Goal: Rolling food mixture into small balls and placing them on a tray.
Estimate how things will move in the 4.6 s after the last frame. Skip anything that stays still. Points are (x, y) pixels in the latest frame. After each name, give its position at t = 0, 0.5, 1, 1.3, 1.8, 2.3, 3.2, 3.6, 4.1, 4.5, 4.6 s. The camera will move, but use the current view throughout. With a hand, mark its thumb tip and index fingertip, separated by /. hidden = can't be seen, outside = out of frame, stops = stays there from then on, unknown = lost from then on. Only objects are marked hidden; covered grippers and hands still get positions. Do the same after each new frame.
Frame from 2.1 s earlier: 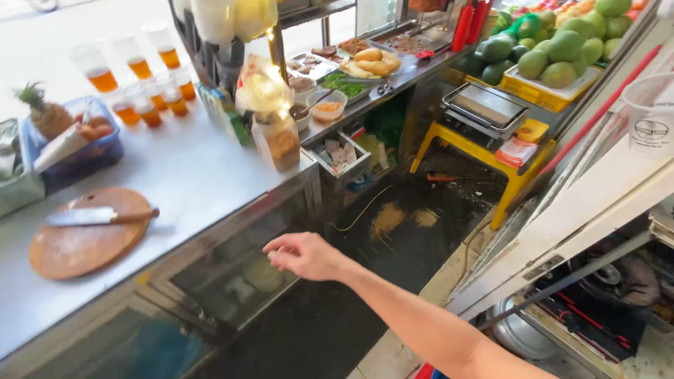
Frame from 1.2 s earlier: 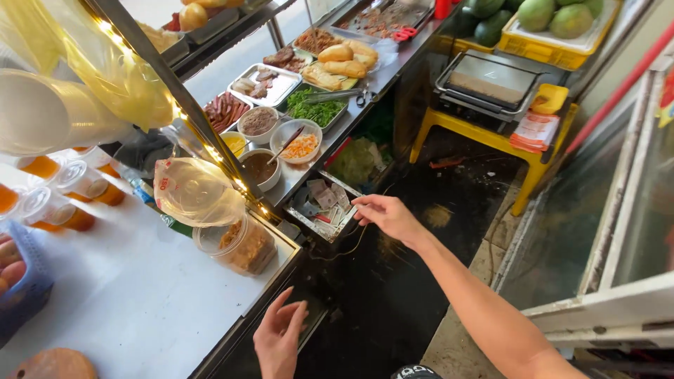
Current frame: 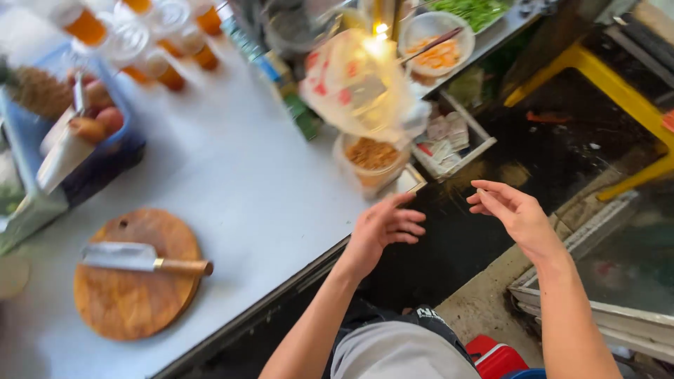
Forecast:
left hand: (382, 206)/(406, 192) (165, 321)/(184, 268) outside outside outside outside outside outside outside outside outside
right hand: (485, 194)/(474, 184) (284, 244)/(270, 239) outside outside outside outside outside outside outside outside outside

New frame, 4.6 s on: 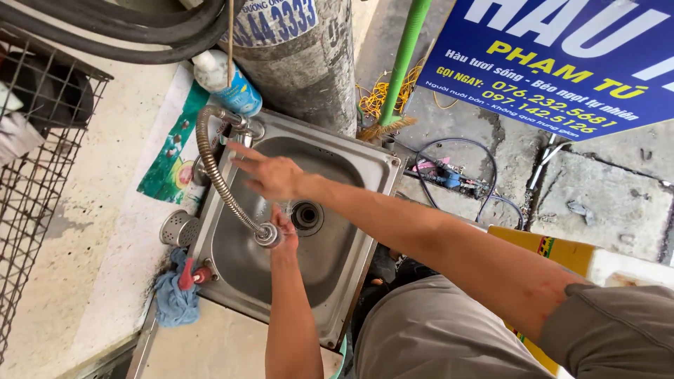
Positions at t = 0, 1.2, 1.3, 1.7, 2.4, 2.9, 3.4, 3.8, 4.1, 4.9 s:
chrome faucet handle: (239, 137) (239, 137) (239, 137) (239, 137) (239, 137) (239, 137) (239, 137) (239, 137) (239, 137) (227, 146)
left hand: (268, 211)/(275, 205) (273, 212)/(287, 211) (274, 215)/(287, 214) (270, 229)/(281, 226) (268, 247)/(284, 233) (277, 212)/(288, 215) (270, 224)/(278, 218) (269, 238)/(289, 229) (268, 221)/(283, 214) (276, 233)/(277, 228)
right hand: (252, 186)/(233, 157) (274, 244)/(270, 231) (270, 236)/(264, 226) (271, 213)/(268, 209) (255, 238)/(258, 234) (272, 240)/(267, 229) (271, 248)/(291, 222) (256, 223)/(269, 229) (275, 249)/(271, 246) (245, 166)/(208, 142)

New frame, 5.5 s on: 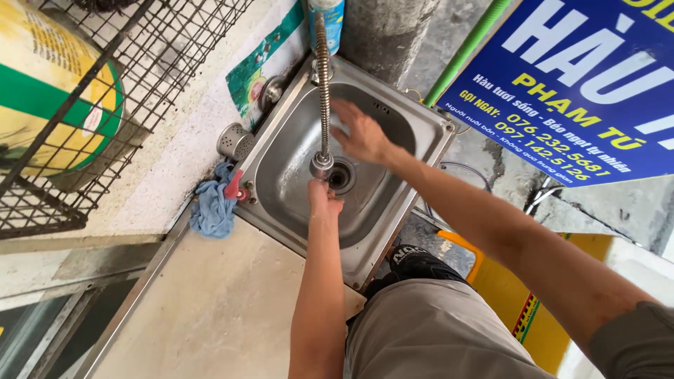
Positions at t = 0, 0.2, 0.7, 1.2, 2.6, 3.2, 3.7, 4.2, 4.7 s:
left hand: (320, 173)/(326, 173) (337, 167)/(354, 161) (364, 165)/(369, 162) (358, 180)/(339, 177) outside outside outside outside outside
right hand: (332, 132)/(332, 103) (344, 168)/(349, 159) (359, 146)/(349, 156) (391, 166)/(375, 155) outside outside outside outside outside

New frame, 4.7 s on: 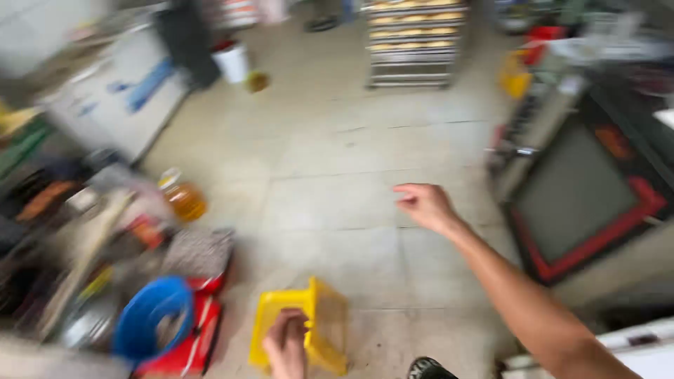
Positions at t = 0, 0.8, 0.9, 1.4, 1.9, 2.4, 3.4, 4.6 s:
dark patterned cloth: hidden (672, 61) (672, 61) (672, 61) (672, 64) (512, 49) (488, 64) (487, 128)
left hand: (296, 320)/(306, 320) (425, 122)/(434, 120) (438, 105)/(446, 104) (498, 25)/(507, 21) (539, 18)/(546, 19) (547, 25)/(585, 17) (537, 20)/(530, 27) (513, 147)/(499, 158)
right hand: (401, 206)/(396, 193) (546, 109)/(550, 98) (553, 98)/(558, 89) (613, 54)/(617, 57) outside (561, 41)/(561, 50) (481, 99)/(490, 108) (506, 63)/(517, 86)

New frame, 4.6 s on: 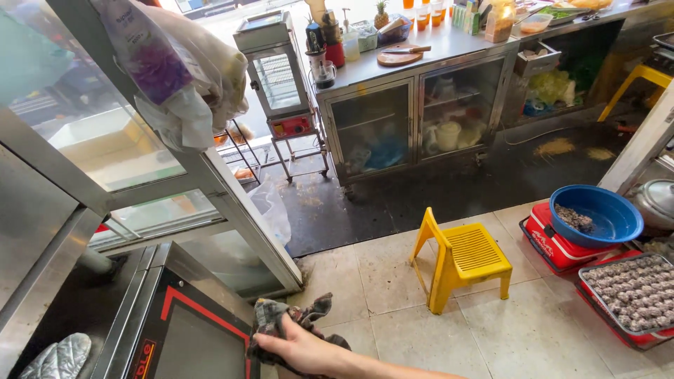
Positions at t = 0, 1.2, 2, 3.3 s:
dark patterned cloth: (295, 331) outside outside hidden
left hand: (265, 364)/(283, 355) outside outside outside
right hand: (259, 329)/(255, 316) outside/(208, 369) outside outside

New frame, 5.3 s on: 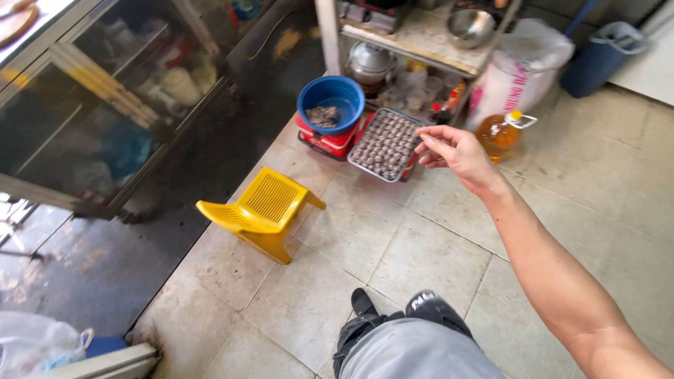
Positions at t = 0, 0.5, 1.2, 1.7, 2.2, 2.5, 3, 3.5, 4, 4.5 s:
handful of minced food mixture: hidden hidden hidden hidden hidden hidden hidden hidden (335, 118) (330, 101)
right hand: (428, 139)/(418, 134) (330, 61)/(323, 63) outside outside/(342, 2) (345, 76)/(347, 79) (337, 106)/(338, 108) (324, 107)/(326, 105) (327, 119)/(330, 116) (329, 123)/(340, 111) (327, 108)/(332, 96)

